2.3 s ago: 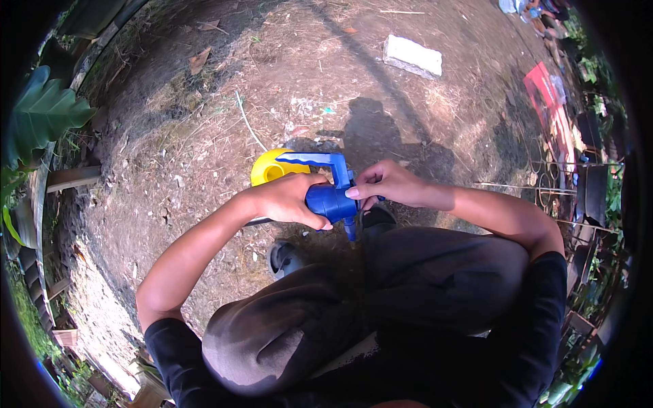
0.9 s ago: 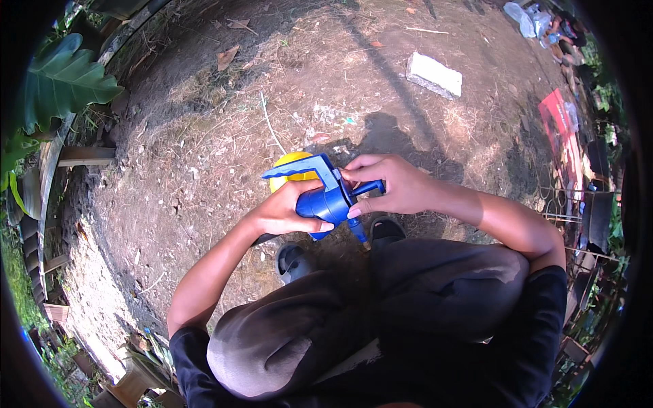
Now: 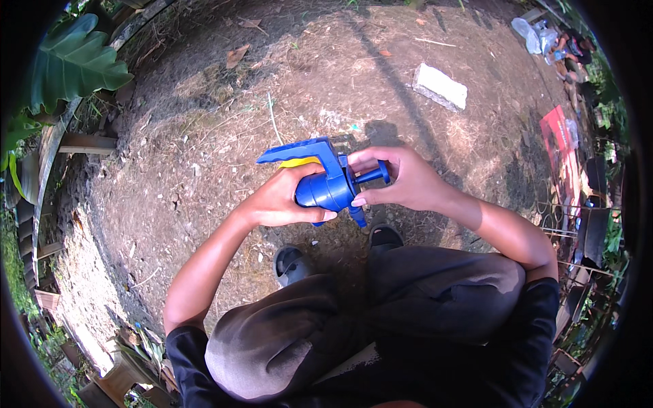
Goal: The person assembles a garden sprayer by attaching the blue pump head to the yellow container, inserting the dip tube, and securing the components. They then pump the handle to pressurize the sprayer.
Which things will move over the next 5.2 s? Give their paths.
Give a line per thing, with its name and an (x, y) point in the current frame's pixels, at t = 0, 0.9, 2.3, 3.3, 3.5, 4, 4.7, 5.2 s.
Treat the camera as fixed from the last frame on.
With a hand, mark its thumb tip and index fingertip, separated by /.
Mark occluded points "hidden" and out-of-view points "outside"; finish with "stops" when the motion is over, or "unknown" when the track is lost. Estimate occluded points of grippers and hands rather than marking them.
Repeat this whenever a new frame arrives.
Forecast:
right hand: (356, 199)/(348, 163) (358, 208)/(335, 172) (359, 199)/(338, 151) (360, 203)/(344, 162) (356, 194)/(342, 154) (355, 196)/(344, 163) (348, 190)/(340, 162) (345, 194)/(339, 172)

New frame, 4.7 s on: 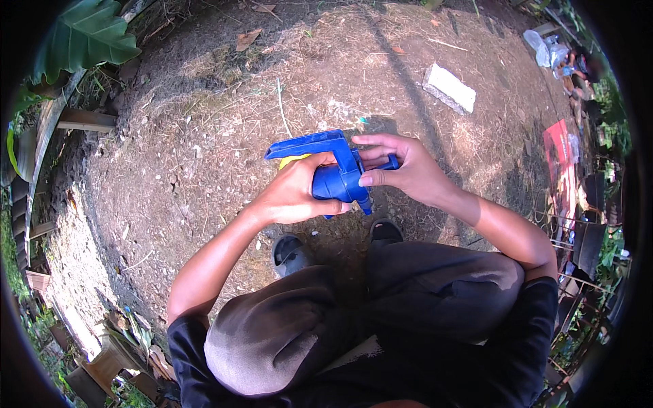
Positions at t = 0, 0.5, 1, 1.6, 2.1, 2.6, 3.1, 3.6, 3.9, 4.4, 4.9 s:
blue sprayer pump head: (339, 182) (338, 185) (338, 185) (339, 185) (338, 186) (339, 185) (346, 213) (335, 213) (336, 205) stops
left hand: (345, 210)/(343, 169) (346, 209)/(346, 170) (348, 209)/(345, 171) (355, 211)/(349, 169) (354, 209)/(345, 173) (352, 206)/(329, 168) (330, 215)/(343, 176) (330, 207)/(336, 183) (330, 194)/(338, 170) stops
right hand: (362, 181)/(354, 152) (357, 185)/(352, 162) (356, 187)/(352, 163) (357, 199)/(345, 148) (360, 188)/(353, 154) (363, 183)/(357, 157) (362, 205)/(347, 181) (351, 204)/(342, 173) (348, 194)/(339, 167) (350, 187)/(346, 163) (357, 201)/(351, 171)

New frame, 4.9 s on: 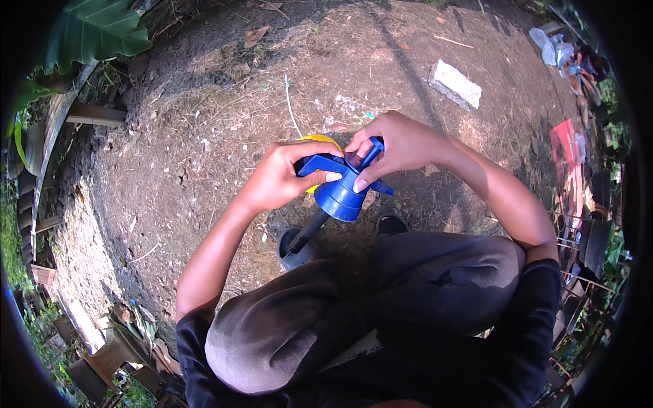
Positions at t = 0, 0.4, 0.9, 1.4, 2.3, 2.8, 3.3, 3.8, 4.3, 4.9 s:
blue sprayer pump head: (343, 193) (342, 195) (337, 186) (335, 171) (336, 174) (341, 171) (341, 169) (356, 187) (347, 191) (344, 195)
left hand: (335, 180)/(338, 158) (335, 184)/(337, 161) (318, 164)/(321, 141) (314, 157)/(312, 132) (318, 165)/(322, 136) (322, 165)/(324, 131) (324, 163)/(323, 128) (340, 178)/(347, 148) (335, 184)/(341, 160) (334, 183)/(337, 158)
right hand: (361, 189)/(356, 160) (371, 197)/(353, 165) (363, 179)/(340, 147) (350, 157)/(336, 138) (345, 162)/(330, 133) (352, 154)/(336, 128) (351, 142)/(341, 127) (362, 127)/(366, 124) (348, 134)/(343, 129) (360, 180)/(358, 153)

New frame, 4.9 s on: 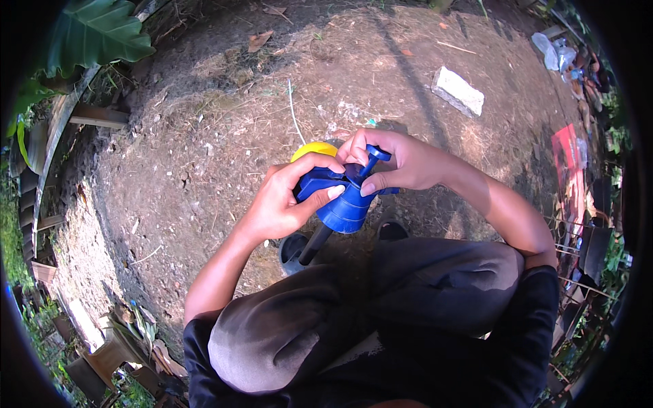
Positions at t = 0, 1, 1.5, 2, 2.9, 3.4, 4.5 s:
blue sprayer pump head: (346, 204) (342, 200) (333, 174) (332, 181) (330, 176) (331, 184) (336, 182)
left hand: (336, 191)/(339, 167) (332, 190)/(335, 166) (309, 154)/(307, 141) (316, 165)/(313, 148) (312, 162)/(310, 138) (316, 169)/(316, 147) (327, 165)/(330, 141)
right hand: (361, 189)/(360, 162) (347, 186)/(344, 145) (343, 214)/(325, 136) (347, 208)/(335, 150) (348, 161)/(331, 142) (353, 168)/(340, 159) (349, 169)/(335, 119)

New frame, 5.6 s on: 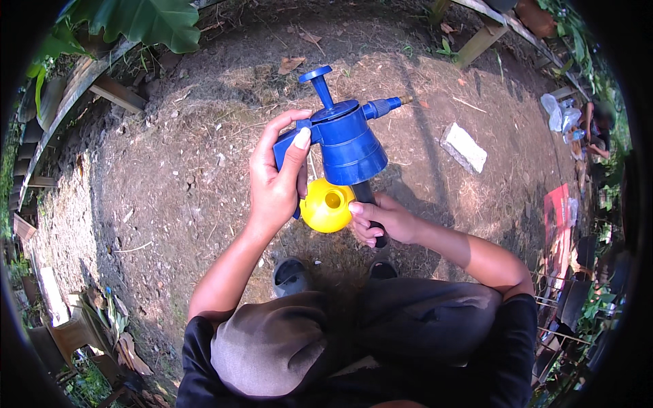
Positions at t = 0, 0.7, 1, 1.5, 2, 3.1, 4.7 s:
blue sprayer pump head: (348, 145) (338, 148) (350, 158) (357, 171) (358, 189) (351, 192) (345, 185)
left hand: (302, 134)/(305, 116) (293, 136)/(304, 126) (304, 142)/(318, 132) (322, 162)/(327, 148) (348, 199)/(329, 174) (358, 220)/(357, 163) (299, 156)/(331, 151)
right hand: (352, 204)/(359, 223) (344, 201)/(342, 209) (364, 194)/(368, 226) (349, 211)/(345, 190) (344, 227)/(346, 204) (353, 221)/(345, 169) (349, 204)/(353, 172)

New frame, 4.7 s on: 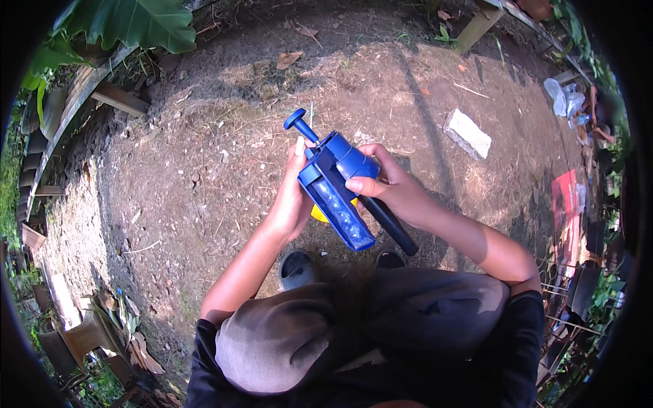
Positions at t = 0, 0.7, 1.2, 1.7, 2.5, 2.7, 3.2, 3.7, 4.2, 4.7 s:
blue sprayer pump head: (343, 165) (333, 174) (337, 172) (347, 170) (359, 178) stops
left hand: (294, 138)/(327, 133) (308, 142)/(324, 127) (325, 192)/(324, 132) (343, 181)/(314, 133) (354, 200)/(317, 142) (355, 204)/(319, 143) (353, 207)/(319, 144) (340, 208)/(305, 163) (335, 211)/(301, 167) (330, 217)/(309, 166)
right hand: (347, 185)/(351, 154) (355, 206)/(365, 202) (372, 186)/(387, 223) (361, 200)/(356, 196) (355, 202)/(340, 173) (356, 207)/(338, 176) (360, 212)/(348, 219) (364, 212)/(376, 234) (366, 214)/(379, 237) (366, 221)/(380, 236)

